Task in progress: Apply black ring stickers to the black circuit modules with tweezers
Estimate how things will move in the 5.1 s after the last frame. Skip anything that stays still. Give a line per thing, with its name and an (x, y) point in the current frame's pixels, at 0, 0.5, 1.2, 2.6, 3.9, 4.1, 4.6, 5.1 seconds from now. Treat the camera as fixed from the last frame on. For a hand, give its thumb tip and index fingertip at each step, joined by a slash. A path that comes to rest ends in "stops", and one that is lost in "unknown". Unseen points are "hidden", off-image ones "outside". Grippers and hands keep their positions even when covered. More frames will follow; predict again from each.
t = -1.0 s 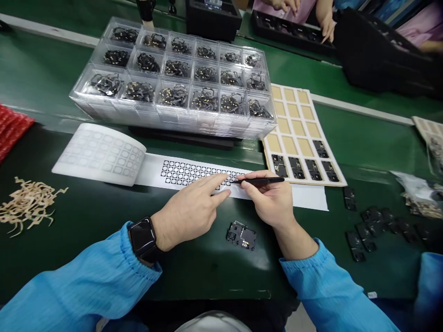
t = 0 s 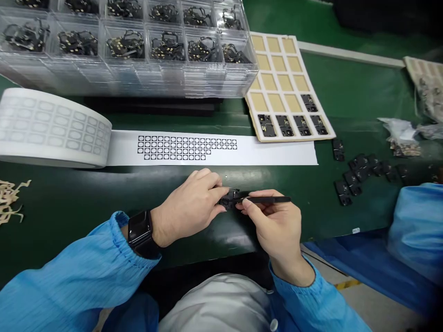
black tweezers: (267, 199) (266, 200) (267, 200) (266, 203) (265, 213) (265, 216) (261, 224) (268, 219)
left hand: (224, 206)/(227, 194) (224, 206)/(227, 196) (225, 205)/(227, 196) (223, 206)/(226, 196) (207, 216)/(224, 205) (209, 215)/(225, 204) (214, 215)/(228, 204) (217, 215)/(229, 204)
right hand: (243, 198)/(249, 196) (243, 199)/(249, 198) (243, 201)/(249, 198) (242, 203)/(246, 203) (241, 210)/(246, 207) (241, 212)/(246, 208) (244, 218)/(246, 212) (247, 216)/(250, 209)

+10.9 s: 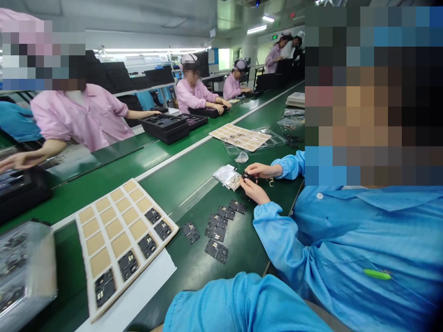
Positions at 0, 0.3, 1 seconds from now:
right hand: (228, 183)/(222, 182) outside outside

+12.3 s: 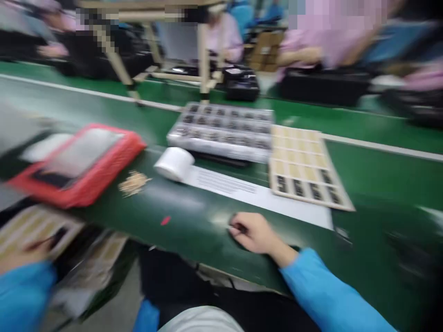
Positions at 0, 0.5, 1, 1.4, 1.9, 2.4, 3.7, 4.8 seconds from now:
black tweezers: (237, 228) (217, 224) (284, 218) (314, 230) (361, 250) hidden (279, 218) (286, 197)
black circuit module: (343, 236) (343, 236) (343, 236) (331, 234) (337, 242) (257, 224) (249, 216) (248, 221)
right hand: (218, 228)/(219, 235) (217, 225)/(217, 221) (280, 224)/(287, 219) (324, 244)/(334, 241) (337, 242)/(342, 239) (264, 223)/(255, 220) (263, 217)/(258, 211) (273, 192)/(275, 196)

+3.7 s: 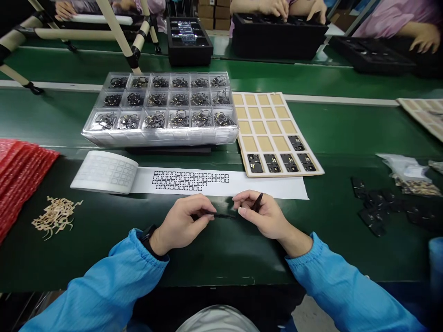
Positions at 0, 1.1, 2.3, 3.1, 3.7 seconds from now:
black tweezers: (256, 204) (260, 179) (254, 180) (257, 178) (253, 202)
black circuit module: (223, 216) (223, 219) (228, 228) (228, 228) (222, 221)
black ring sticker: hidden hidden (229, 183) (230, 184) (230, 213)
left hand: (212, 215)/(216, 216) (218, 222)/(225, 215) (229, 202)/(230, 185) (229, 205)/(227, 180) (218, 226)/(216, 219)
right hand: (239, 209)/(233, 201) (245, 177)/(248, 179) (239, 182)/(241, 181) (243, 180)/(247, 177) (236, 205)/(241, 205)

